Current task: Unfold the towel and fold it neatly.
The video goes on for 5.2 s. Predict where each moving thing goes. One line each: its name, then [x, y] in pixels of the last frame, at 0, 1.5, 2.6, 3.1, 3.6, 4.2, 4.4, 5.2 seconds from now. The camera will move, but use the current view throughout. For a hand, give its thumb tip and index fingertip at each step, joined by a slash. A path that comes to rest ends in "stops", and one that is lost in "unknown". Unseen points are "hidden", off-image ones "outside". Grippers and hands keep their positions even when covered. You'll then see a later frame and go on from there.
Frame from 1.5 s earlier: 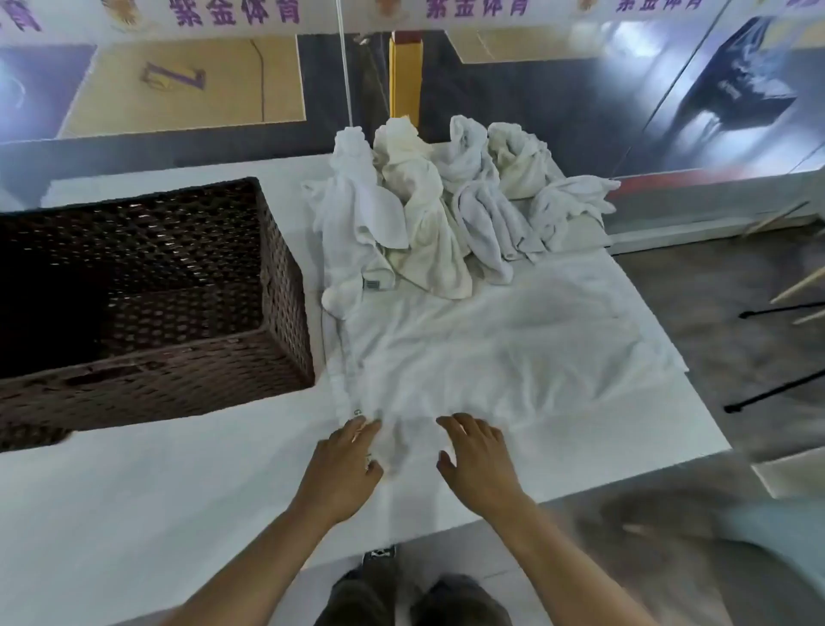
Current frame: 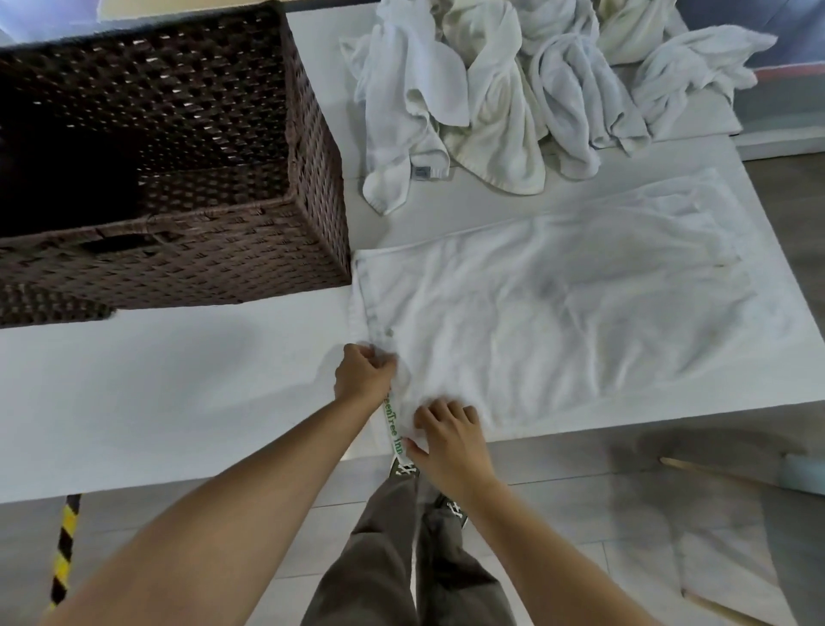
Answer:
white towel with green lettering: [554, 316] [671, 282] [678, 294] [694, 290] [716, 315] [663, 286] [655, 289] [718, 269]
left hand: [393, 356]/[376, 358] [586, 136]/[570, 145] [608, 364]/[598, 377] [619, 366]/[602, 376] [614, 378]/[625, 368] [582, 239]/[572, 251] [571, 244]/[556, 248] [640, 258]/[626, 267]
right hand: [405, 443]/[428, 431] [705, 334]/[708, 344] [769, 320]/[776, 319] [813, 328]/[814, 327] outside [768, 255]/[762, 261] [762, 262]/[760, 262] [653, 313]/[665, 281]

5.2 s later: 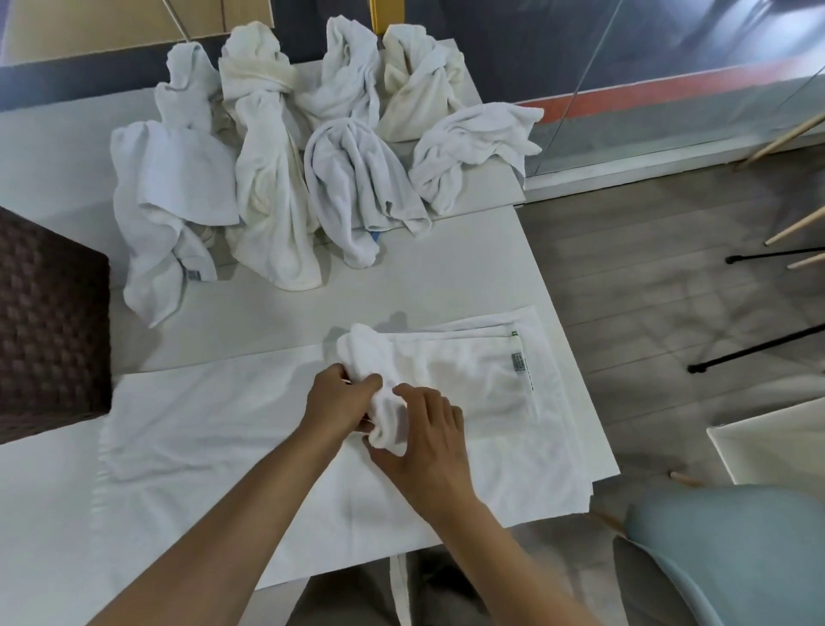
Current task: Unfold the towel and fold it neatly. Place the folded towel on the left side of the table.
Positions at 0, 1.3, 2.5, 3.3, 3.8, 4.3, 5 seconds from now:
white towel with green lettering: [445, 381] [474, 379] [112, 565] outside outside outside outside
left hand: [377, 371]/[369, 380] [463, 411]/[436, 377] outside outside outside outside outside
right hand: [375, 439]/[393, 399] [515, 379]/[518, 389] outside outside outside outside outside

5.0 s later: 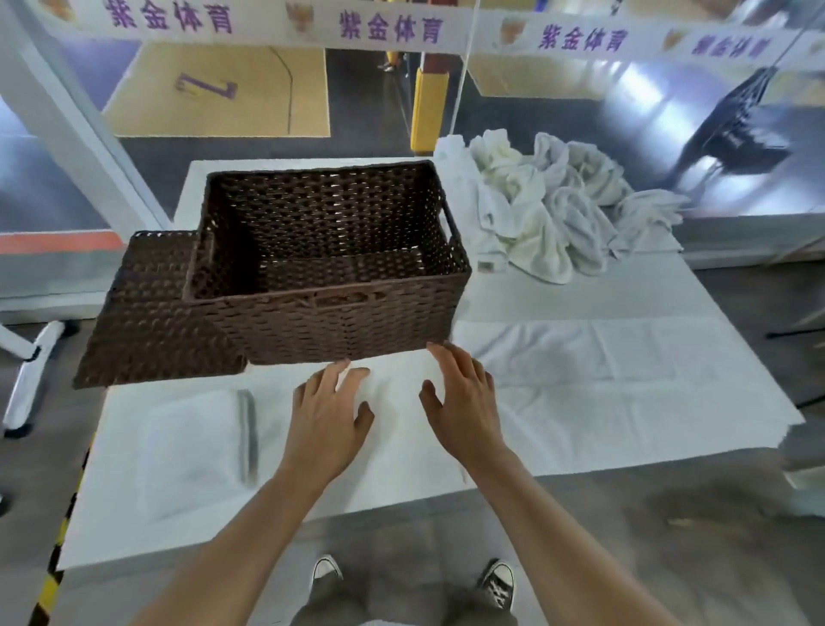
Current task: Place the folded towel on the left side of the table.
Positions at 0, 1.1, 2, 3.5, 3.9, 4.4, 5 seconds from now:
white towel with gray tag: [612, 394] [612, 394] [624, 356] [642, 321] [640, 314] [688, 326] [641, 363]
left hand: [371, 406]/[371, 373] [531, 413]/[519, 380] [494, 357]/[466, 346] [501, 260]/[503, 274] [508, 238]/[499, 244] [662, 222]/[651, 229] [672, 328]/[663, 329]
right hand: [439, 384]/[444, 345] [628, 395]/[633, 367] [576, 418]/[562, 389] [608, 346]/[596, 326] [616, 345]/[612, 329] [752, 337]/[757, 340] [756, 379]/[760, 388]

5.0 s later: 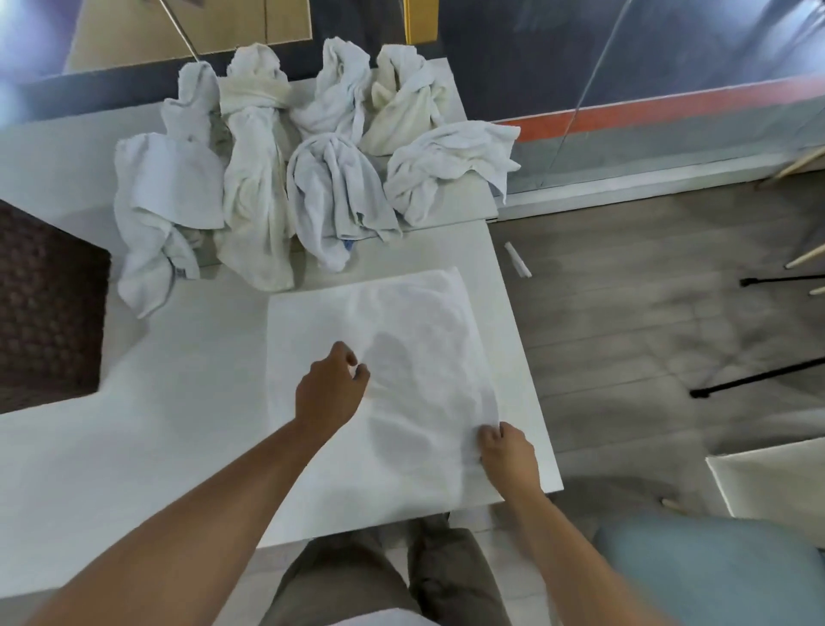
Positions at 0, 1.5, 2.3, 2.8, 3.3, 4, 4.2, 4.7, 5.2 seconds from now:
white towel with gray tag: [380, 394] [337, 462] [339, 407] [348, 405] [312, 405] [378, 402] [382, 402] [369, 407] [243, 400]
left hand: [355, 372]/[344, 373] [190, 559]/[217, 540] [219, 385]/[221, 385] [249, 416]/[242, 417] [258, 394]/[250, 390] [320, 439]/[326, 403] [327, 440]/[322, 397] [322, 425]/[309, 388] [165, 449]/[137, 408]
right hand: [489, 433]/[488, 448] [463, 502]/[457, 500] [433, 364]/[448, 348] [333, 431]/[335, 388] [266, 358]/[280, 368] [422, 370]/[424, 366] [412, 380]/[445, 380] [387, 401]/[410, 384] [249, 396]/[264, 364]

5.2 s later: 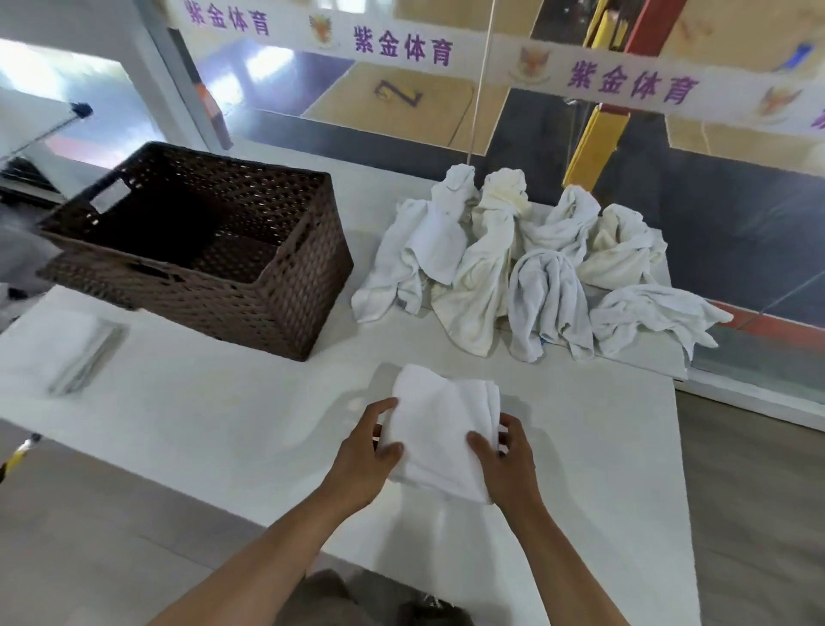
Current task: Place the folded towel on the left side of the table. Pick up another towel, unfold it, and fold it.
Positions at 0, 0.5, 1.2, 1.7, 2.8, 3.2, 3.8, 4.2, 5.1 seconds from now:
white towel with gray tag: [442, 432] [254, 425] [163, 385] [151, 382] [135, 373] stops
white towel with small label: [410, 256] [410, 256] [410, 256] [410, 256] [410, 256] [410, 256] [410, 256] [410, 256] [421, 231]
left hand: [392, 442]/[392, 400] [188, 444]/[192, 400] [89, 395]/[100, 365] [90, 414]/[121, 380] [144, 371]/[166, 344] [234, 429]/[255, 399] [346, 381]/[365, 358] [391, 311]/[400, 296] [415, 234]/[414, 235]
right hand: [465, 433]/[483, 413] [272, 423]/[289, 398] [178, 388]/[197, 359] [149, 411]/[166, 379] [197, 377]/[225, 342] [300, 438]/[330, 400] [408, 383]/[427, 352] [438, 323]/[447, 298] [457, 293]/[463, 271]

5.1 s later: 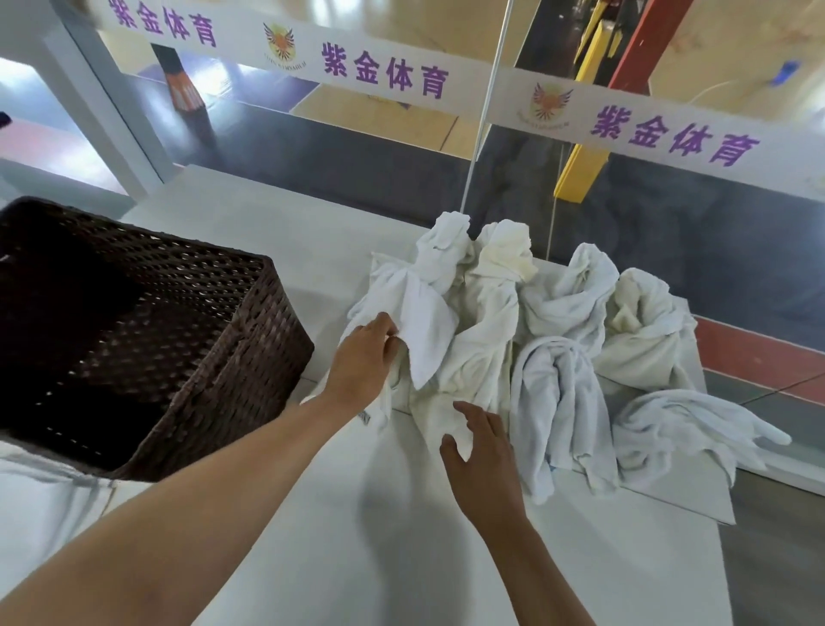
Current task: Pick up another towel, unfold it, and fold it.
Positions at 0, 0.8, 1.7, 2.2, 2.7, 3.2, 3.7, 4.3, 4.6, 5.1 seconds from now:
white towel with small label: [400, 323] [349, 470] outside outside outside outside hidden outside outside outside
left hand: [391, 339]/[390, 340] [341, 400]/[341, 396] outside unknown
right hand: [445, 436]/[455, 401] [403, 429]/[395, 421] outside outside outside outside unknown

